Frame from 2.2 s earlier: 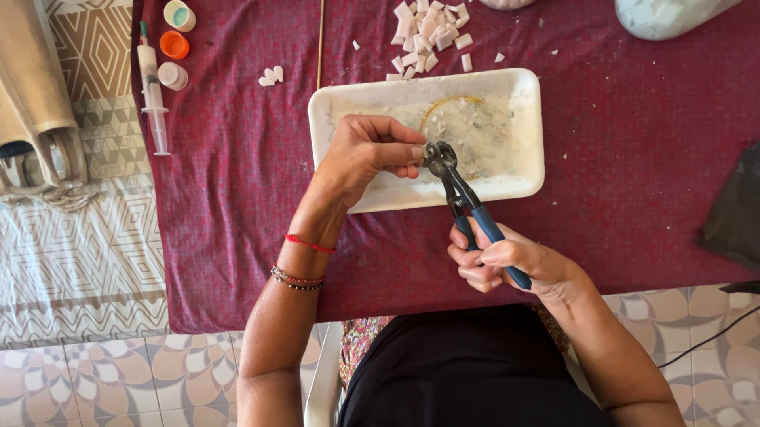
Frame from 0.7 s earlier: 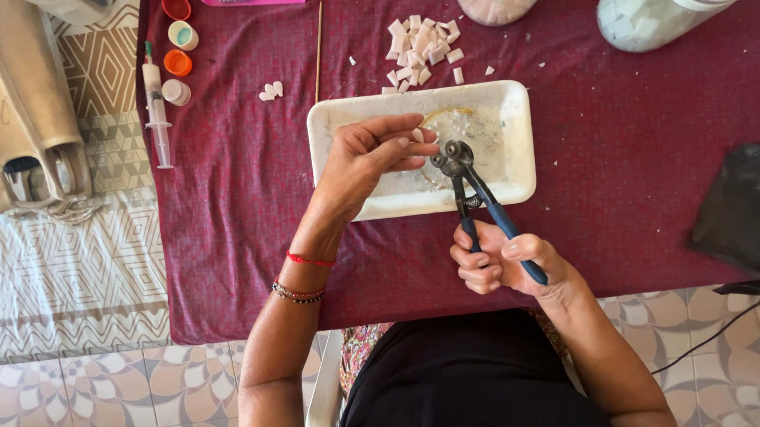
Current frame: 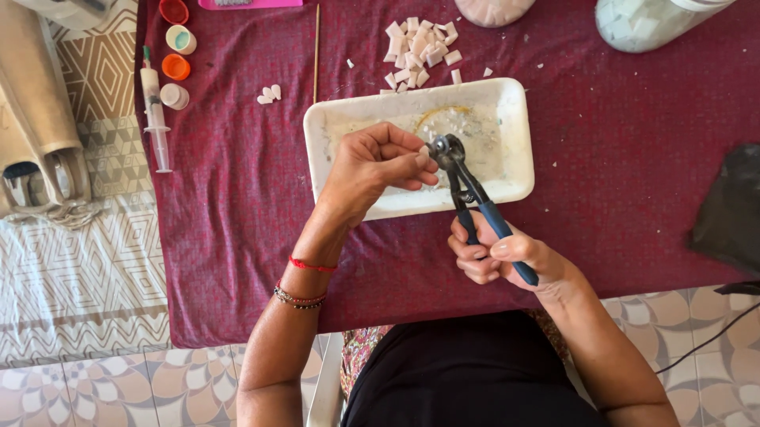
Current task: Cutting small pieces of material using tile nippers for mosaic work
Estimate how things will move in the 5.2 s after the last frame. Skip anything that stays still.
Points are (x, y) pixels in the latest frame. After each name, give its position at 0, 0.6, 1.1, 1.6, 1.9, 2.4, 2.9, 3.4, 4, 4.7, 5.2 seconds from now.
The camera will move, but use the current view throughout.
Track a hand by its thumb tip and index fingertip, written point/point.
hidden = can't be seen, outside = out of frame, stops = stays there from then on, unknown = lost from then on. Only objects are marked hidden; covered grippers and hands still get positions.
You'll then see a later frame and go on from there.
right hand: (494, 261)/(458, 240) (484, 261)/(457, 242) (477, 259)/(457, 243) (482, 258)/(457, 242) (480, 260)/(456, 243) (472, 259)/(455, 243) (488, 255)/(457, 240) (496, 266)/(458, 246) (487, 269)/(456, 248) stops

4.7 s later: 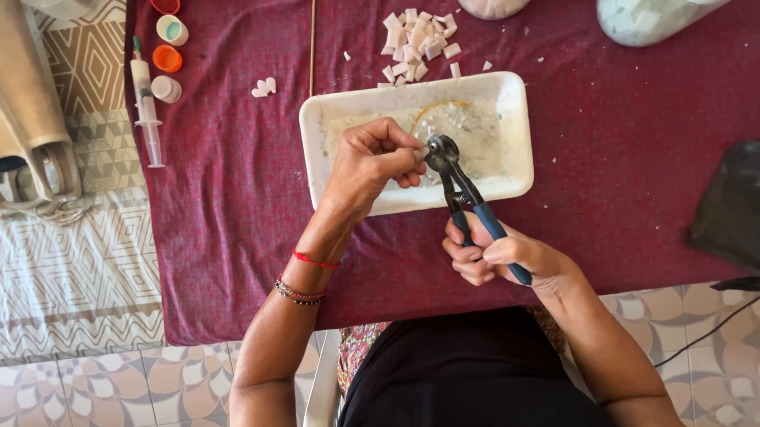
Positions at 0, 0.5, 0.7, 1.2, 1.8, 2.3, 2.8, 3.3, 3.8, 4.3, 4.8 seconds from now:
small pale pink tile piece: (423, 152) (423, 151) (424, 152) (423, 151) (423, 150) (426, 151) (422, 153) (424, 150) (414, 130) (421, 125) (420, 132)
left hand: (421, 157)/(422, 148) (421, 155)/(422, 149) (422, 154)/(421, 148) (422, 153)/(422, 147) (421, 152)/(422, 144) (420, 153)/(422, 147) (418, 154)/(419, 147) (418, 151)/(421, 144) (417, 135)/(419, 124) (406, 126)/(423, 114) (421, 137)/(422, 117)
right hand: (486, 263)/(455, 241) (487, 262)/(456, 242) (485, 262)/(456, 242) (484, 261)/(455, 240) (496, 259)/(459, 241) (502, 267)/(456, 247) (498, 268)/(458, 247) (485, 258)/(465, 243) (513, 251)/(465, 237) stops

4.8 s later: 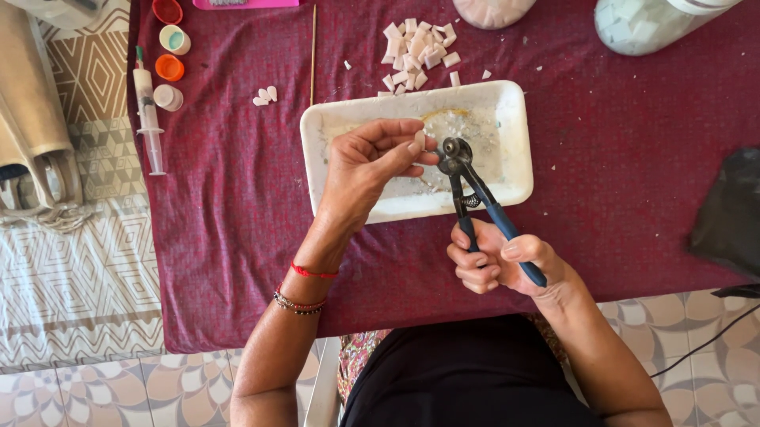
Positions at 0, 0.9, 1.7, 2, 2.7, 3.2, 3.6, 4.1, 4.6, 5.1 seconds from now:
small pale pink tile piece: (420, 140) (430, 156) (424, 161) (423, 160) (420, 161) (423, 161) (423, 161) (425, 157) (428, 152) (426, 159)
left hand: (421, 145)/(422, 126) (429, 161)/(426, 148) (419, 160)/(420, 153) (418, 159)/(417, 151) (415, 159)/(416, 153) (418, 159)/(417, 153) (418, 159)/(417, 151) (416, 156)/(427, 147) (430, 159)/(428, 148) (429, 164)/(424, 154)
right hand: (510, 261)/(462, 246) (507, 264)/(459, 247) (499, 276)/(455, 253) (495, 275)/(457, 254) (478, 271)/(460, 254) (494, 275)/(457, 253) (482, 268)/(460, 251) (514, 260)/(467, 244) (511, 261)/(464, 243) (496, 268)/(461, 248)

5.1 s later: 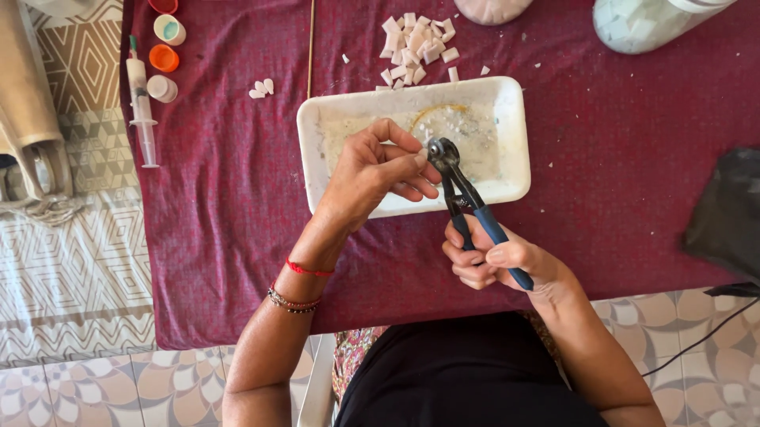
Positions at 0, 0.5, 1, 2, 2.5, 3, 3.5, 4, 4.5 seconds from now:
right hand: (491, 265)/(456, 245) (478, 263)/(452, 243) (464, 257)/(452, 245) (480, 266)/(449, 244) (475, 262)/(450, 245) (465, 255)/(453, 242) (493, 263)/(452, 245) stops

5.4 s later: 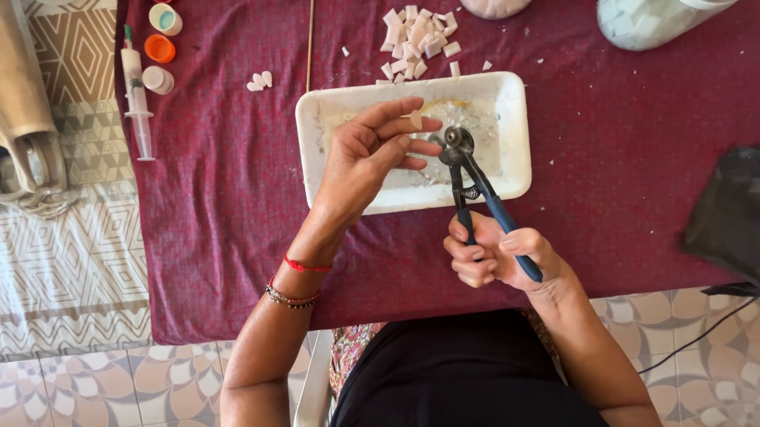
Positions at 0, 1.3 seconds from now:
small pale pink tile piece: (416, 120) (415, 135)
left hand: (409, 140)/(422, 101) (421, 141)/(417, 129)

